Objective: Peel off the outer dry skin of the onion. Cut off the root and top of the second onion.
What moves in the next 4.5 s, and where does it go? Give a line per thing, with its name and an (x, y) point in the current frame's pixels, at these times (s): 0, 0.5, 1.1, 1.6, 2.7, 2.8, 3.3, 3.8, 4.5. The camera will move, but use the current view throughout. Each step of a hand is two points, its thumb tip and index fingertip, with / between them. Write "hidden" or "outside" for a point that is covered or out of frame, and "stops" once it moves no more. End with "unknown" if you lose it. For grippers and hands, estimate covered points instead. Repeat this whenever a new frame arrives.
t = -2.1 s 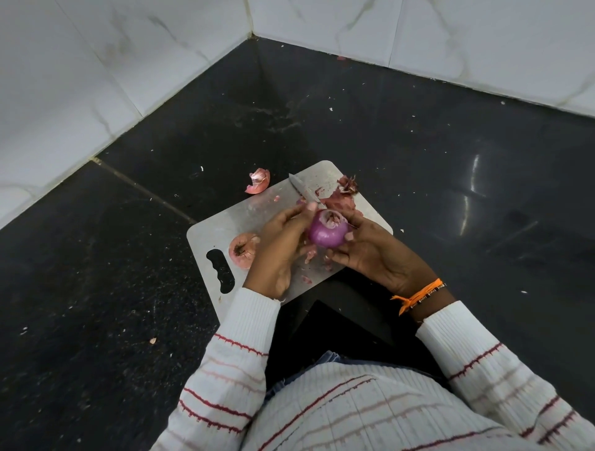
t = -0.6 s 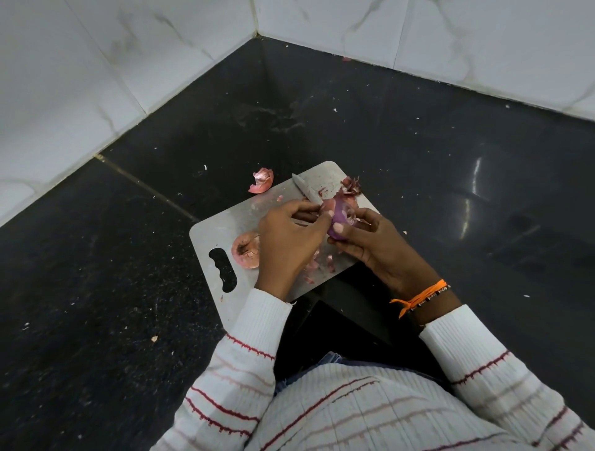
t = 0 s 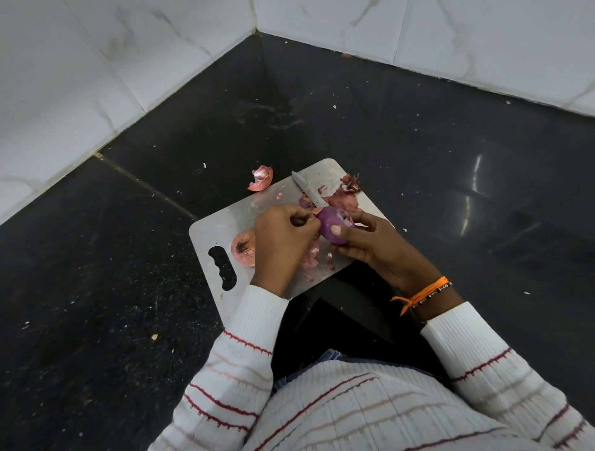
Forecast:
purple onion: (335, 224) (349, 209) (342, 215) (340, 214) (377, 189) (375, 184) (324, 158) stops
black-handled knife: (310, 191) (310, 191) (310, 191) (310, 191) (310, 191) (310, 191) (310, 191) (321, 210) (278, 244)
left hand: (314, 216)/(320, 218) (296, 218)/(299, 202) (335, 207)/(339, 191) (317, 203)/(321, 199) (307, 208)/(320, 211) (310, 209)/(321, 210) (303, 212)/(313, 209) (266, 257)/(252, 214) (265, 244)/(234, 230)
right hand: (330, 229)/(330, 215) (369, 194)/(328, 207) (360, 203)/(320, 211) (360, 202)/(320, 215) (369, 190)/(385, 186) (369, 181)/(385, 177) (319, 165)/(331, 144) (337, 231)/(339, 216) (298, 259)/(301, 251)

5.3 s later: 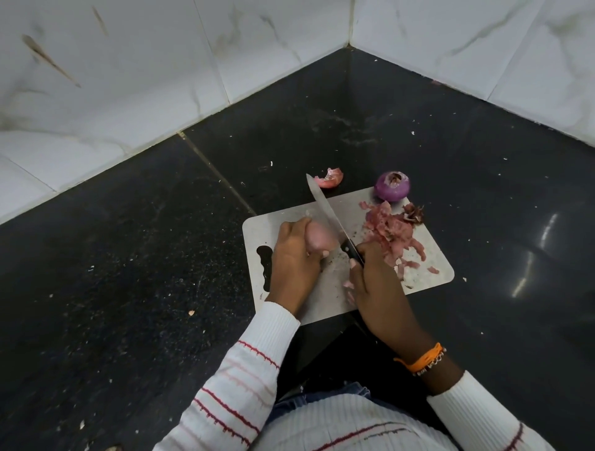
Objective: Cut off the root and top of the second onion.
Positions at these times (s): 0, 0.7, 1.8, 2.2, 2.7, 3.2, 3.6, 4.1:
pale pink onion: (320, 237) (321, 238) (344, 244) (343, 245) (343, 240) (331, 238) stops
black-handled knife: (338, 230) (340, 220) (367, 210) (369, 216) (377, 209) (360, 235) (368, 237) (373, 242)
left hand: (323, 247)/(310, 215) (332, 238)/(323, 228) (341, 235)/(340, 214) (317, 225)/(325, 218) (353, 248)/(347, 220) (334, 254)/(330, 213) (331, 244)/(321, 211) (333, 246)/(321, 217)
right hand: (349, 259)/(348, 258) (328, 259)/(341, 240) (334, 253)/(359, 223) (345, 264)/(352, 238) (340, 261)/(356, 224) (370, 247)/(358, 262) (369, 247)/(351, 259) (371, 245)/(353, 255)

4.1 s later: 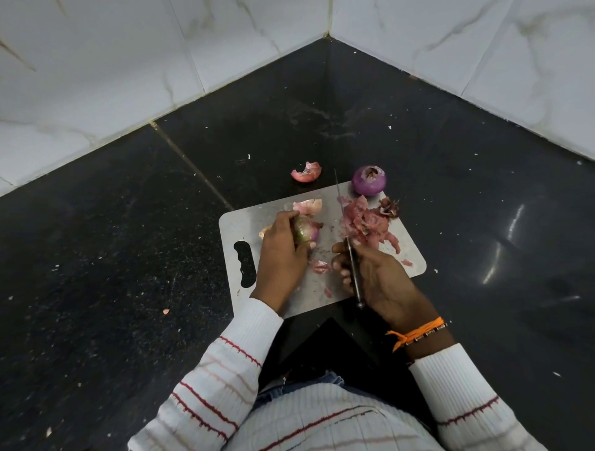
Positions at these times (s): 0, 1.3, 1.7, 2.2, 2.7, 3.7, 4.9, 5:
black-handled knife: (347, 237) (312, 227) (320, 233) (319, 228) (319, 227) (315, 234) (321, 219) (322, 215)
left hand: (310, 240)/(299, 212) (303, 235)/(300, 208) (299, 238)/(300, 206) (301, 238)/(298, 206) (301, 235)/(299, 205) (301, 232)/(295, 202) (309, 241)/(303, 218) (305, 236)/(300, 212)
right hand: (347, 240)/(330, 249) (322, 254)/(320, 241) (328, 258)/(326, 243) (324, 257)/(324, 243) (323, 257)/(323, 247) (320, 258)/(318, 242) (326, 248)/(326, 244) (326, 247)/(326, 242)

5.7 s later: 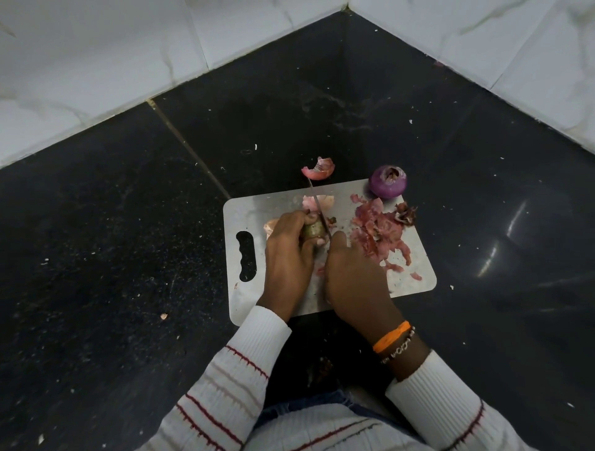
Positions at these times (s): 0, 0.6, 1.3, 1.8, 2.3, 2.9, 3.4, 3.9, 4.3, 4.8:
pale pink onion: (314, 230) (314, 228) (313, 227) (312, 231) (324, 238) (336, 234) (338, 232) stops
black-handled knife: (324, 219) (322, 217) (350, 223) (359, 216) (358, 217) (357, 240) (347, 223) (345, 212) (351, 223) (355, 233)
left hand: (312, 235)/(315, 220) (310, 233)/(313, 217) (310, 232)/(307, 217) (332, 224)/(298, 210) (331, 245)/(319, 219) (334, 235)/(333, 206) (330, 235)/(333, 210) (332, 235)/(334, 212) (327, 231)/(332, 205) (329, 231)/(335, 204)
right hand: (329, 251)/(329, 238) (332, 244)/(332, 230) (358, 248)/(364, 223) (350, 237)/(350, 228) (343, 237)/(345, 226) (356, 261)/(356, 250) (348, 249)/(351, 240) (347, 238)/(349, 230) (346, 257)/(354, 233) (353, 258)/(359, 237)

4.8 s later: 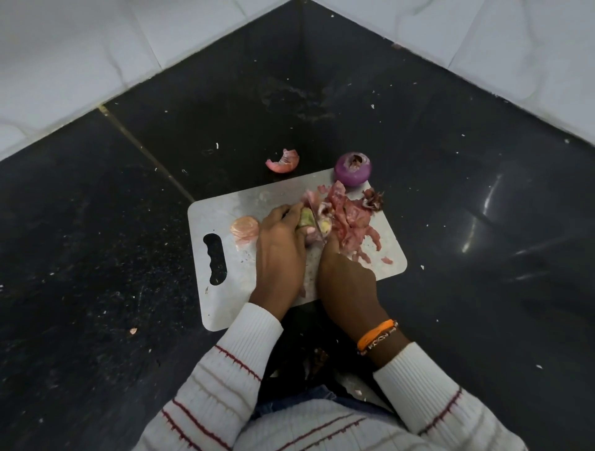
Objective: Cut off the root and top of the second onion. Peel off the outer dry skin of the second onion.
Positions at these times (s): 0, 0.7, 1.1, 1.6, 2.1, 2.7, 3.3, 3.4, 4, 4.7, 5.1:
pale pink onion: (309, 223) (293, 221) (297, 210) (314, 223) (311, 235) (315, 244) (321, 237) (321, 236) (313, 233) (313, 233) (307, 246)
black-handled knife: (318, 225) (315, 231) (319, 241) (311, 277) stops
left hand: (296, 226)/(299, 198) (299, 221)/(295, 204) (281, 201)/(296, 213) (305, 216)/(297, 224) (285, 237)/(289, 235) (301, 240)/(301, 223) (315, 261)/(293, 228) (310, 256)/(291, 226) (295, 246)/(281, 222) (297, 241)/(278, 218) (264, 227)/(251, 212)
right hand: (324, 249)/(328, 228) (317, 265)/(324, 244) (316, 254)/(326, 235) (313, 225)/(311, 196) (328, 229)/(310, 234) (325, 238)/(307, 240) (324, 241)/(316, 237) (322, 240)/(314, 236) (311, 236)/(304, 231) (314, 234)/(305, 232) (300, 244)/(299, 240)

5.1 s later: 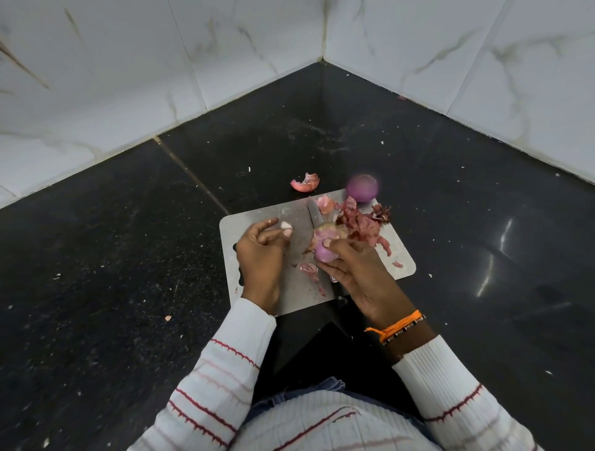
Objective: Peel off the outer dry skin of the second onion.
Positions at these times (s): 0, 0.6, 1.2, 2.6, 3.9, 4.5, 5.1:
left hand: (290, 230)/(280, 217) (326, 245)/(318, 215) (327, 242)/(319, 224) (313, 230)/(322, 218) (331, 249)/(330, 222) (330, 248)/(325, 217) (333, 257)/(332, 223)
right hand: (321, 240)/(321, 238) (316, 252)/(334, 220) (321, 251)/(333, 220) (316, 255)/(335, 219) (351, 243)/(348, 241) (351, 250)/(342, 239) (342, 232)/(336, 230)

